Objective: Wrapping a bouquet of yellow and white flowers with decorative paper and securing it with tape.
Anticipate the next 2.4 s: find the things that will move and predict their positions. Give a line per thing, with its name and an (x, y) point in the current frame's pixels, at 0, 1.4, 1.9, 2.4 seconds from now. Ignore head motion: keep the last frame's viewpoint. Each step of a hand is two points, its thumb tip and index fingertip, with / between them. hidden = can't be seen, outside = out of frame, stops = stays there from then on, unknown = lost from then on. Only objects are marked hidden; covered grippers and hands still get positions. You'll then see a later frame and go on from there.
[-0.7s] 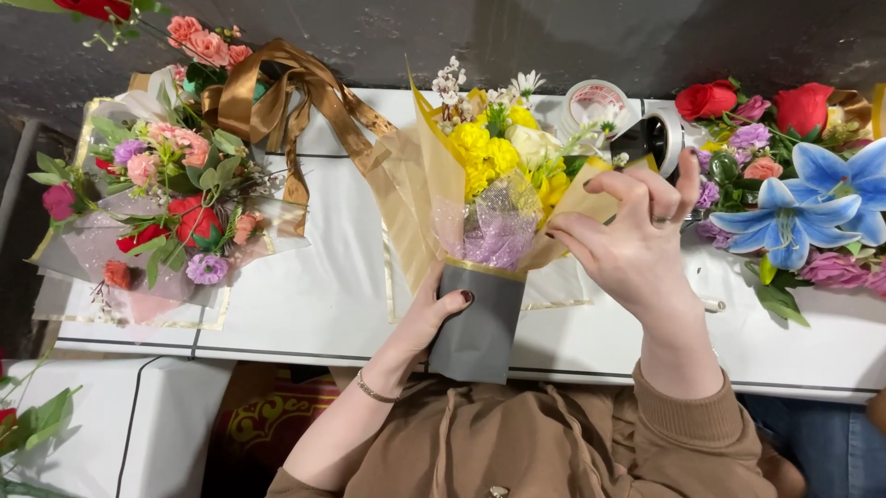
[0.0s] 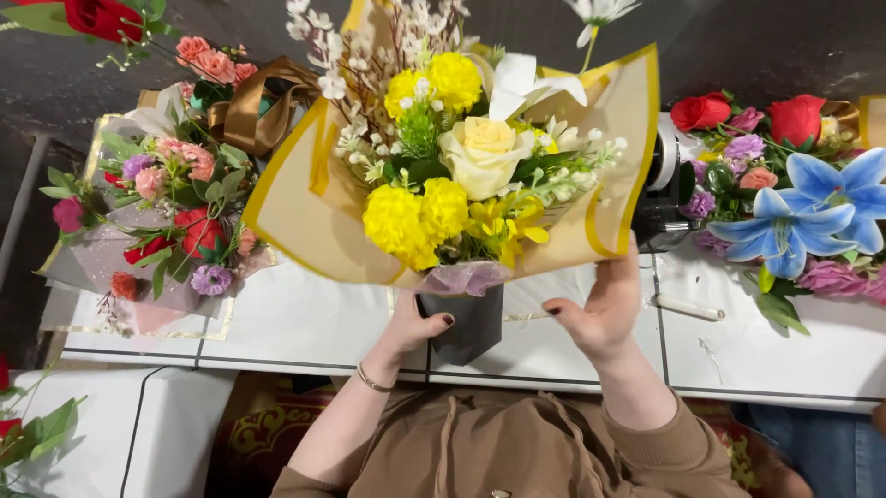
yellow and white flower bouquet: (460, 187) (513, 138) (425, 117) (340, 92)
tan wrapping sheet with yellow border: (405, 224) (405, 224) (464, 255) (488, 247)
left hand: (451, 316)/(436, 254) (476, 247)/(457, 191) (437, 189)/(419, 147) (397, 163)/(367, 128)
right hand: (542, 306)/(608, 222) (466, 238)/(490, 201) (507, 240)/(517, 194) (530, 284)/(558, 253)

